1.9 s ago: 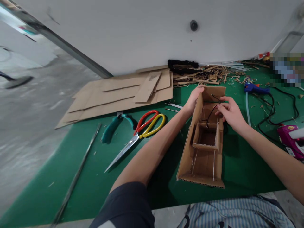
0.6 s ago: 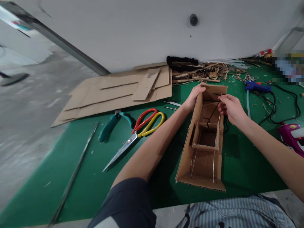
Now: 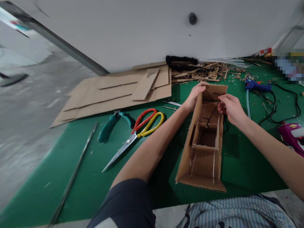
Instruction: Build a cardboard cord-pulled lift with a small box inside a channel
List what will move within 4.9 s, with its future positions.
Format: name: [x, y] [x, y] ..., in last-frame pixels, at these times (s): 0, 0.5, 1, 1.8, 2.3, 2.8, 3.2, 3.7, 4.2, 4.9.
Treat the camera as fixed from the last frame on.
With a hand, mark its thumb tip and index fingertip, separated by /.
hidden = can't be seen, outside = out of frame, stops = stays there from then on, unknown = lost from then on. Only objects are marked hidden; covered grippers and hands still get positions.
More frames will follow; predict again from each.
black pull cord: [215, 109] [215, 110] [215, 110] [214, 109] [215, 110] [217, 111] [211, 121] stops
right hand: [219, 98]/[219, 99] [219, 99]/[219, 99] [219, 95]/[218, 99] [218, 95]/[218, 100] [219, 95]/[218, 100] [223, 91]/[218, 100] [206, 105]/[207, 108] [204, 103]/[204, 105] [203, 102]/[207, 105] [204, 101]/[208, 105]

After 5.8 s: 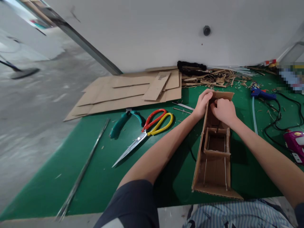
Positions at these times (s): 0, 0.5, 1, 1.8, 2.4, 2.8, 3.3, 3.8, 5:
black pull cord: [219, 124] [219, 124] [221, 113] [218, 113] [221, 114] [221, 114] [221, 114] [221, 114] [223, 117]
right hand: [213, 103]/[215, 108] [213, 103]/[214, 108] [224, 98]/[221, 103] [223, 109]/[221, 113] [227, 107]/[225, 111] [227, 107]/[225, 111] [227, 106]/[226, 111] [227, 106]/[226, 111] [224, 102]/[225, 106]

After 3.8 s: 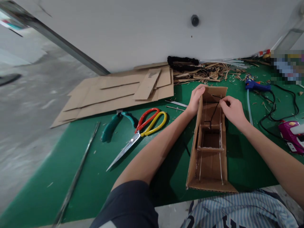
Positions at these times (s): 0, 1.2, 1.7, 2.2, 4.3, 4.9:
cardboard lift channel with small inner box: [209, 139] [212, 139] [213, 139] [214, 140] [216, 140] [216, 141]
black pull cord: [216, 109] [217, 112] [214, 121] [215, 122] stops
left hand: [204, 85]/[208, 91] [205, 86]/[208, 92] [205, 86]/[207, 92] [204, 84]/[209, 91] [206, 78]/[206, 91] [203, 80]/[197, 97]
right hand: [221, 101]/[221, 105] [217, 97]/[219, 100] [206, 101]/[210, 104] [205, 102]/[210, 105] [207, 101]/[210, 104] [208, 100]/[209, 104]

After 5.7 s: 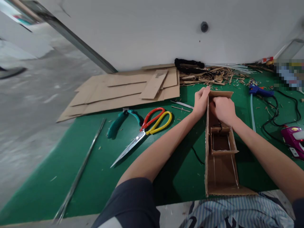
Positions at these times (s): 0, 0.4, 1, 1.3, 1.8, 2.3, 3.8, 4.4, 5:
cardboard lift channel with small inner box: [221, 142] [221, 143] [220, 143] [220, 143] [220, 143] [223, 142] [225, 144] [226, 142] [230, 146]
black pull cord: [221, 125] [219, 119] [221, 113] [222, 113] [222, 113] [223, 112] [224, 116] [226, 115] [226, 117]
left hand: [210, 85]/[205, 97] [210, 84]/[208, 97] [211, 84]/[213, 95] [210, 84]/[213, 95] [210, 84]/[213, 95] [210, 84]/[213, 95] [214, 93]/[214, 100] [220, 101]/[212, 92] [220, 105]/[218, 95]
right hand: [213, 102]/[214, 106] [217, 101]/[218, 105] [224, 106]/[223, 110] [225, 105]/[225, 110] [226, 105]/[224, 109] [225, 104]/[225, 108] [227, 110]/[228, 103] [230, 109]/[228, 101] [231, 110]/[230, 102]

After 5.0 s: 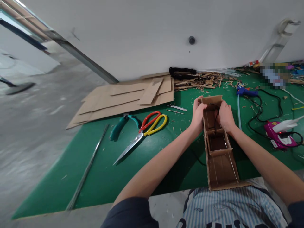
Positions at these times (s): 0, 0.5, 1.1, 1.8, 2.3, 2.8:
cardboard lift channel with small inner box: [218, 142] [217, 142] [216, 137] [207, 110] [208, 110] [209, 113]
black pull cord: [216, 117] [215, 116] [214, 109] [206, 87] stops
left hand: [206, 106]/[204, 97] [205, 105]/[203, 98] [202, 94]/[200, 86] [178, 47]/[185, 55] [177, 40]/[191, 51] [178, 36]/[186, 57]
right hand: [220, 110]/[219, 103] [219, 114]/[218, 110] [221, 98]/[217, 98] [208, 78]/[209, 79] [208, 78]/[207, 79] [209, 83]/[209, 84]

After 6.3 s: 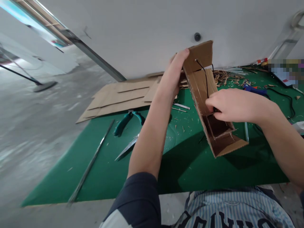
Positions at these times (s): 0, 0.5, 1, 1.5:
black pull cord: [207, 85] [210, 88] [212, 90] [213, 90]
right hand: [214, 118]/[219, 118] [211, 82]/[213, 77] [208, 77]/[204, 74] [205, 73]/[204, 72]

